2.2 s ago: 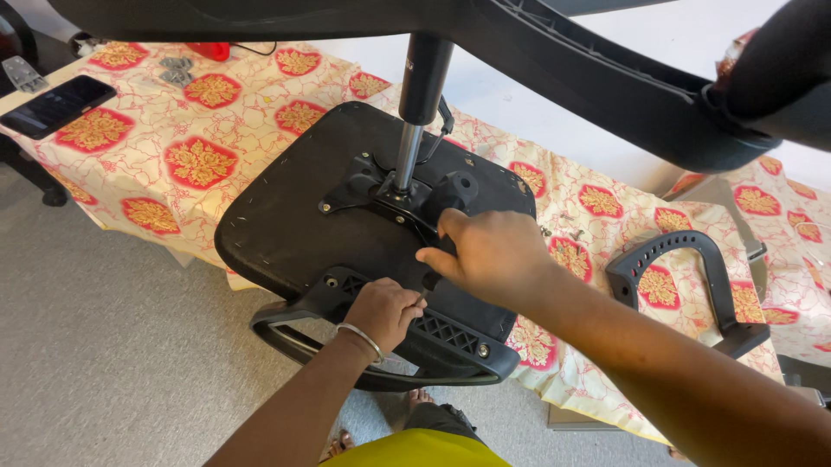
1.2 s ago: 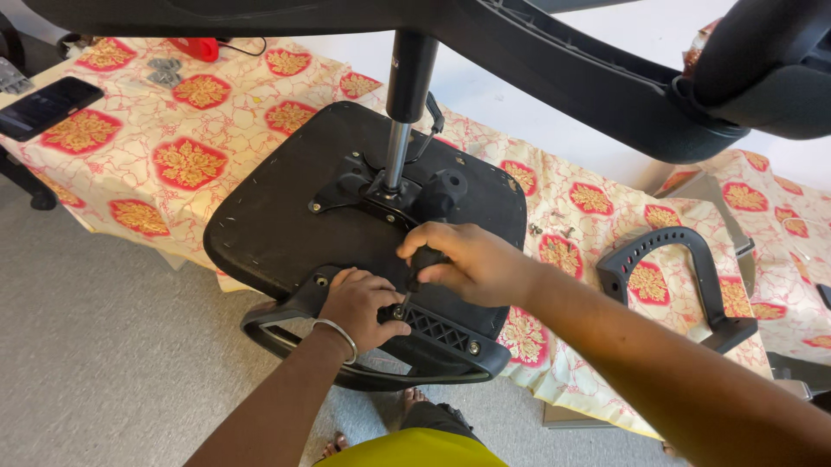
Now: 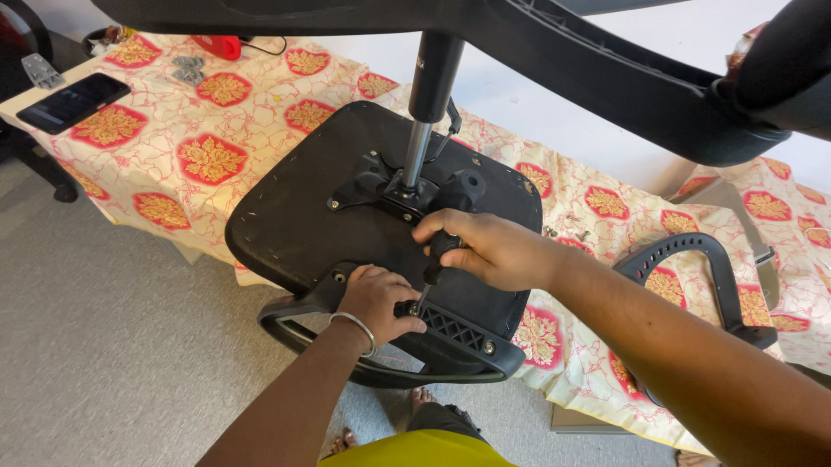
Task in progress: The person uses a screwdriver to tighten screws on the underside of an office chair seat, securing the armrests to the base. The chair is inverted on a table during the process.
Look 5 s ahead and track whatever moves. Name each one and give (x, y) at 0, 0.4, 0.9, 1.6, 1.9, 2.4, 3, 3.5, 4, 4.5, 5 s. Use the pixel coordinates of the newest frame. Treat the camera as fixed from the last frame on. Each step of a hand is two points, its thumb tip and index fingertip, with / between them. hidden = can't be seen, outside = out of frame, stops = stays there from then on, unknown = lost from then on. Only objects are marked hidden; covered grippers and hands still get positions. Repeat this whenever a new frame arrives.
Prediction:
black-handled screwdriver: (436, 259) (434, 264) (443, 269) (443, 274) (434, 268) (444, 253) (462, 262) (464, 260) (430, 255) (428, 257) (420, 257)
left hand: (421, 330)/(414, 299) (423, 329)/(415, 298) (421, 321)/(416, 301) (415, 327)/(413, 308) (415, 327)/(412, 309) (415, 325)/(419, 304) (444, 298)/(427, 295) (450, 291)/(439, 300) (425, 286)/(414, 297) (423, 288)/(413, 296) (417, 289)/(409, 291)
right hand: (435, 263)/(423, 232) (415, 249)/(439, 221) (458, 274)/(443, 260) (463, 276)/(465, 265) (444, 271)/(434, 251) (423, 270)/(446, 227) (447, 253)/(477, 244) (504, 254)/(489, 264) (469, 278)/(471, 276) (477, 268)/(478, 266) (503, 242)/(507, 226)

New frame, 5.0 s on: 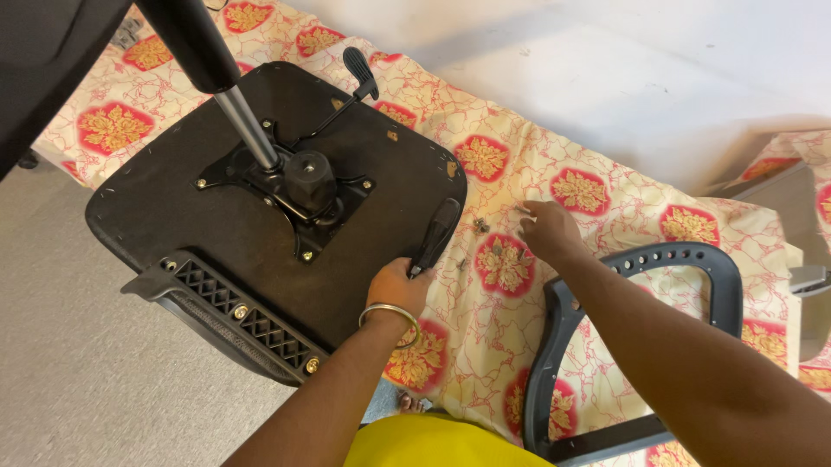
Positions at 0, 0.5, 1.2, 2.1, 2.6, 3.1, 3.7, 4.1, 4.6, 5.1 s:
black-handled screwdriver: (435, 236) (436, 234) (415, 239) (383, 254) (377, 252) (313, 228) (340, 219) (346, 219) stops
small metal screw: (522, 210) (527, 205) (449, 227) (416, 257) (418, 269) (401, 256) (392, 241) (376, 245) (371, 251) (370, 251)
left hand: (431, 271)/(422, 272) (433, 268)/(421, 267) (417, 272)/(408, 279) (390, 290)/(384, 298) (383, 288)/(374, 294) (342, 262)/(324, 264) (360, 270)/(340, 251) (364, 270)/(349, 254) stops
right hand: (522, 220)/(526, 203) (519, 208)/(520, 205) (447, 228)/(450, 222) (417, 261)/(413, 257) (423, 267)/(415, 262) (414, 254)/(406, 253) (404, 248)/(403, 242) (384, 241)/(386, 241) (378, 247)/(382, 246) (376, 249)/(379, 234)

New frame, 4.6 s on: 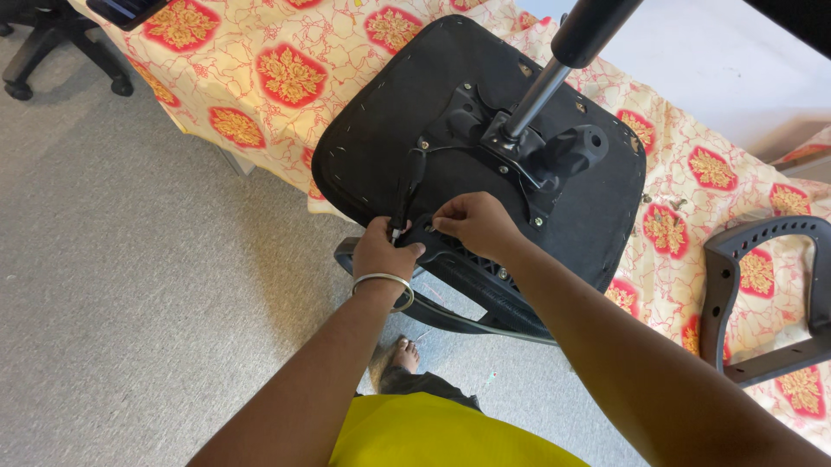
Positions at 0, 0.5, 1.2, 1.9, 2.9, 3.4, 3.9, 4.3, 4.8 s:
black-handled screwdriver: (408, 192) (411, 192) (410, 196) (410, 195) (416, 200) (417, 201) (418, 203) (423, 205) (427, 203)
right hand: (436, 224)/(438, 222) (435, 225)/(437, 209) (432, 233)/(434, 223) stops

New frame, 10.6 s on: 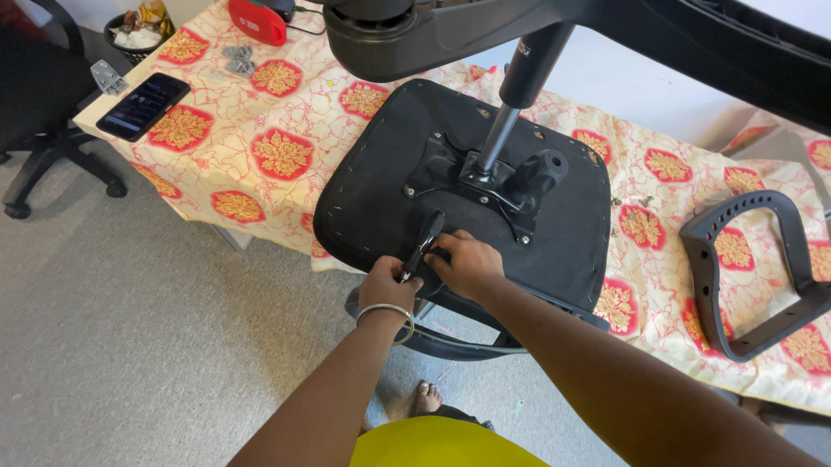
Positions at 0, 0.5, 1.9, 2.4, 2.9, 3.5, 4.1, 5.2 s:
black-handled screwdriver: (425, 244) (426, 245) (392, 237) stops
left hand: (420, 281)/(404, 273) (418, 283)/(401, 272) (412, 287)/(382, 262) stops
right hand: (428, 260)/(435, 249) (431, 266)/(433, 254) (443, 306)/(434, 267) stops

